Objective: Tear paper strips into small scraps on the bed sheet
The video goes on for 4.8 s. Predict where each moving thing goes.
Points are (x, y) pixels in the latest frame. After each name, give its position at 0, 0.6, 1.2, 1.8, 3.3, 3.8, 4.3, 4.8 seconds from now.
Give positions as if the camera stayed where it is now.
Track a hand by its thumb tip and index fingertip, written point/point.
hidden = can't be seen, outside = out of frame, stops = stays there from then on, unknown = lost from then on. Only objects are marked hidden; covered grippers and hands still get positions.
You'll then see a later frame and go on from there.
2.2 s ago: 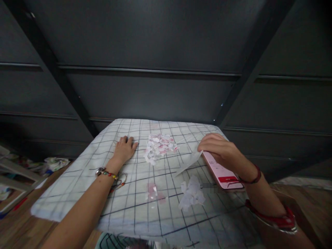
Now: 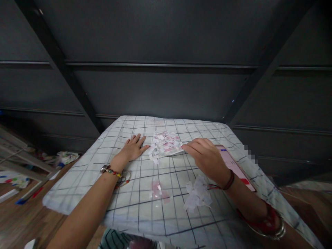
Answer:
white slotted plastic card: (174, 152) (177, 154) (176, 151) (174, 152) (174, 168) (173, 169) (182, 162) (185, 164)
right hand: (194, 148)/(183, 151) (195, 148)/(184, 152) (193, 146)/(183, 149) (193, 147)/(182, 151) (193, 158)/(182, 164) (190, 162)/(181, 167) (207, 156)/(192, 160) (209, 158)/(195, 161)

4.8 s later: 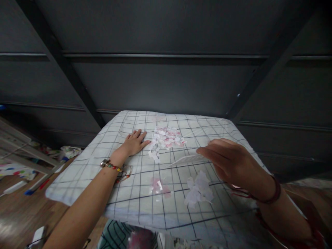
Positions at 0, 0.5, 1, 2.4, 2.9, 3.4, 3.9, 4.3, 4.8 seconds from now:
white slotted plastic card: (187, 159) (174, 158) (175, 159) (182, 153) (178, 151) (173, 151) (173, 152) (177, 152) (177, 153)
right hand: (212, 153)/(197, 157) (191, 152)/(183, 157) (196, 152)/(185, 158) (205, 149)/(192, 153) (200, 147)/(188, 151) (192, 149)/(182, 153) (192, 148)/(183, 152) (199, 146)/(188, 152) (201, 147)/(190, 152)

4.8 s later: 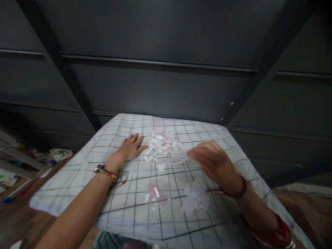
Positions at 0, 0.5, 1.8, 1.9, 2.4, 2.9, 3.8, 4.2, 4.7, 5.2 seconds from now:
white slotted plastic card: (175, 159) (180, 163) (189, 160) (191, 162) (200, 168) (197, 163) (177, 162) (183, 163) (198, 169) (183, 148)
right hand: (199, 153)/(188, 158) (201, 155)/(190, 162) (208, 148)/(198, 155) (209, 149)/(200, 157) (214, 152)/(206, 160) (217, 151)/(207, 158) (194, 154)/(188, 160) (203, 155)/(193, 161) (214, 158)/(205, 165) (205, 143)/(190, 144)

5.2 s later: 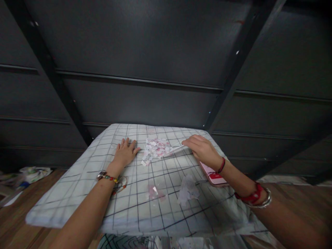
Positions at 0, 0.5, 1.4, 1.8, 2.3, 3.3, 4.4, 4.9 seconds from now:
white slotted plastic card: (176, 150) (175, 155) (170, 155) (171, 153) (177, 159) (161, 155) (163, 160) (158, 161)
right hand: (192, 144)/(181, 146) (188, 149)/(181, 151) (185, 150)/(180, 154) (184, 148)/(179, 152) (188, 152)/(183, 156) (171, 147)/(164, 150) (179, 154)/(173, 159) (172, 157)/(169, 163)

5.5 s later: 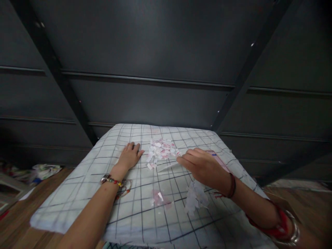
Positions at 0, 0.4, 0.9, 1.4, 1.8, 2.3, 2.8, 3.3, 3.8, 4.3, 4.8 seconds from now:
white slotted plastic card: (168, 165) (171, 162) (173, 156) (175, 155) (169, 156) (169, 157) (169, 155) (172, 153) (170, 155) stops
right hand: (184, 160)/(180, 166) (188, 156)/(181, 162) (191, 152)/(184, 157) (192, 150)/(185, 156) (180, 150)/(175, 153) (183, 149)/(177, 153) (183, 148)/(178, 153) (187, 145)/(178, 151) (187, 148)/(179, 154) stops

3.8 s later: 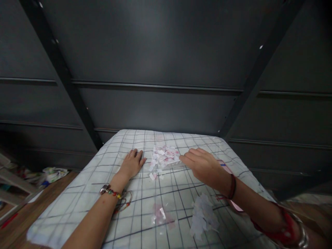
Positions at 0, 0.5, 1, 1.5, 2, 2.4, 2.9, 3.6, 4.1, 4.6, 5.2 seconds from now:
white slotted plastic card: (174, 165) (173, 167) (174, 167) (178, 177) (187, 174) (176, 166) (194, 180) (169, 167) (173, 169) (166, 168) (175, 169)
right hand: (193, 158)/(184, 165) (194, 161)/(184, 167) (194, 160)/(183, 165) (193, 165)/(188, 171) (199, 158)/(192, 166) (191, 156)/(183, 161) (205, 164)/(200, 172) (180, 159)/(175, 162) (189, 160)/(182, 167) (177, 160)/(173, 164) (188, 158)/(182, 165)

